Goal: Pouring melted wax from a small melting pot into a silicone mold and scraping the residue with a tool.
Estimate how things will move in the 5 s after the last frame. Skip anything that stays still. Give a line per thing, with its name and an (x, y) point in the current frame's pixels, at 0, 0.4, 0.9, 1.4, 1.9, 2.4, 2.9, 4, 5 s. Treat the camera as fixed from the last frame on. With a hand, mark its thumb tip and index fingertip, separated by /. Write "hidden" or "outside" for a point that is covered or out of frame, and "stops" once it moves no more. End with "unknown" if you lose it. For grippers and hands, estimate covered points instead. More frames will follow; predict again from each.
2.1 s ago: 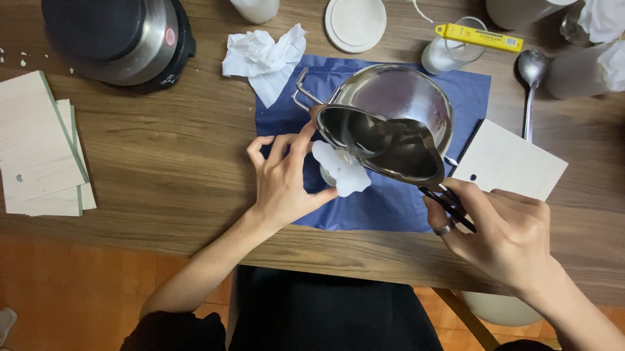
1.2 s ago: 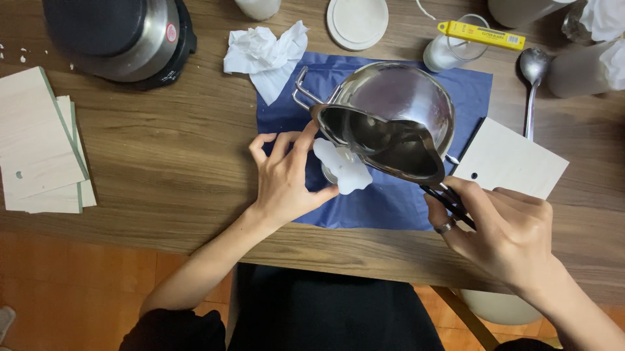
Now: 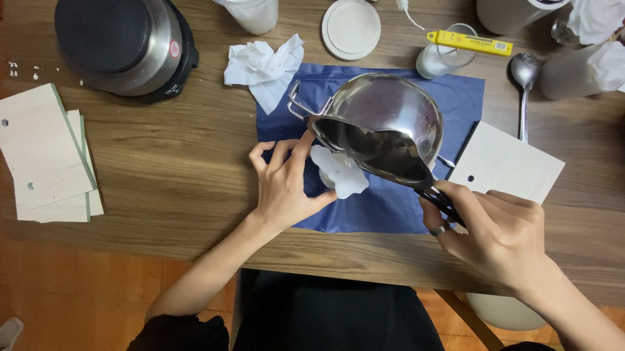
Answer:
left hand: (341, 188)/(313, 134) (340, 188)/(312, 134) (343, 187)/(314, 133) (342, 188)/(313, 135) (342, 187)/(314, 134) (345, 188)/(315, 137) (346, 191)/(316, 143) (346, 190)/(316, 154) (347, 192)/(317, 149)

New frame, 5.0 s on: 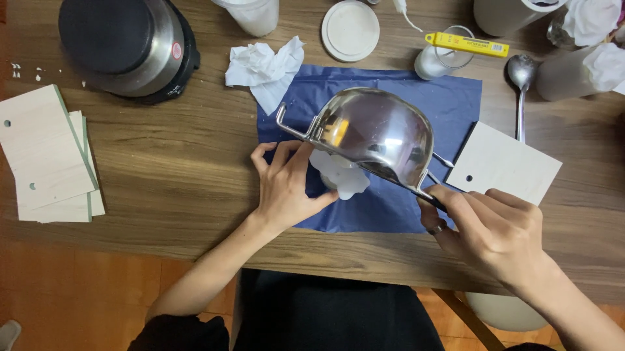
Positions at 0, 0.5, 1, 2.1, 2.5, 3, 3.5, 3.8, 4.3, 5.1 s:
steel melting pot with black handle: (371, 136) (374, 132) (406, 108) (449, 82) (442, 83) (446, 83) (441, 84) (440, 85) (436, 88) (423, 101)
left hand: (347, 191)/(317, 149) (345, 190)/(317, 144) (341, 186)/(319, 132) (342, 202)/(359, 154) (334, 186)/(361, 150) (308, 193)/(360, 156) (340, 222)/(342, 141) (341, 219)/(320, 137) (336, 201)/(315, 133) (352, 226)/(306, 126)
right hand: (433, 197)/(436, 192) (435, 193)/(438, 191) (439, 184)/(449, 175) (433, 170)/(441, 157) (428, 171)/(438, 159) (431, 172)/(439, 158) (427, 172)/(435, 158) (425, 172)/(433, 160) (424, 175)/(433, 161) (423, 188)/(431, 172)

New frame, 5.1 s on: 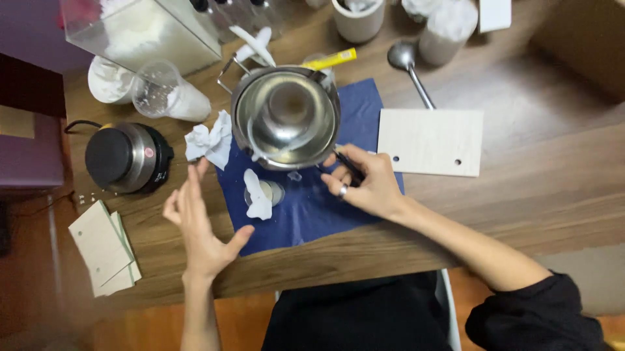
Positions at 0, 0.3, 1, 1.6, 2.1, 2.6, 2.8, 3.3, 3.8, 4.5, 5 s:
steel melting pot with black handle: (287, 117) (273, 133) (283, 129) (291, 130) (291, 128) (292, 127) (292, 124) (290, 119) (283, 130) (278, 137) (284, 131)
left hand: (259, 226)/(191, 167) (223, 184)/(224, 162) (236, 176)/(241, 195) (244, 163)/(247, 180) (251, 159)/(245, 175) (256, 156)/(252, 172) (254, 157)/(252, 171) (236, 164)/(233, 167) (245, 165)/(237, 165) (246, 175)/(237, 173) (247, 185)/(247, 192)
right hand: (325, 179)/(326, 164) (333, 190)/(329, 169) (321, 187)/(323, 170) (322, 188)/(323, 174) (323, 187)/(324, 174) (324, 187)/(325, 175) (323, 186)/(324, 172) (325, 182)/(324, 167) (324, 191)/(323, 175) stops

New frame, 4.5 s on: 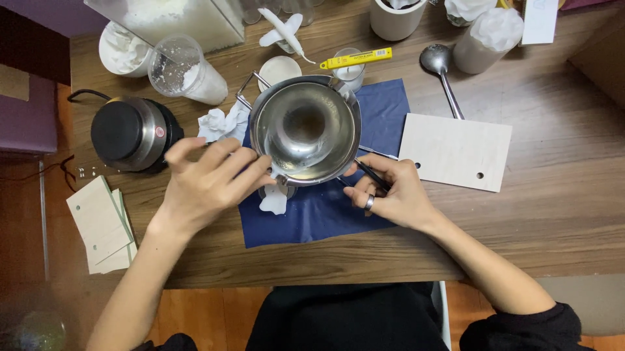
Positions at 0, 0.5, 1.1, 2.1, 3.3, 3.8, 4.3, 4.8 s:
left hand: (272, 167)/(262, 163) (269, 176)/(269, 184) (270, 178)/(272, 177) (270, 180)/(272, 178) (272, 174)/(258, 189) (272, 173)/(266, 184) (274, 167)/(276, 154) (279, 165)/(271, 170)

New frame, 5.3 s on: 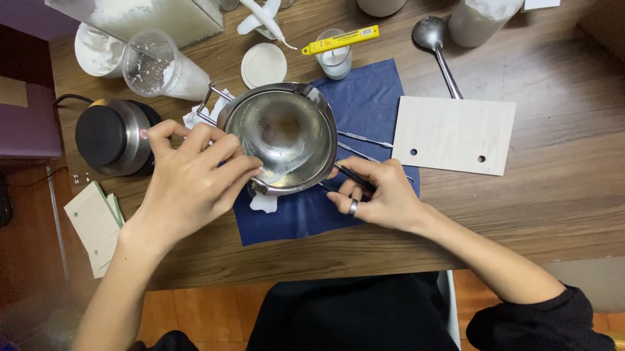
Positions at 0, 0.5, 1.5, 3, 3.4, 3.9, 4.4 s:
steel melting pot with black handle: (278, 137) (277, 139) (289, 124) (279, 131) (275, 137) (278, 129) (275, 136)
left hand: (257, 161)/(249, 168) (249, 140)/(229, 148) (264, 160)/(275, 155) (238, 156)/(241, 162) (240, 161)/(240, 173) (244, 155)/(246, 162) (246, 155)/(246, 164)

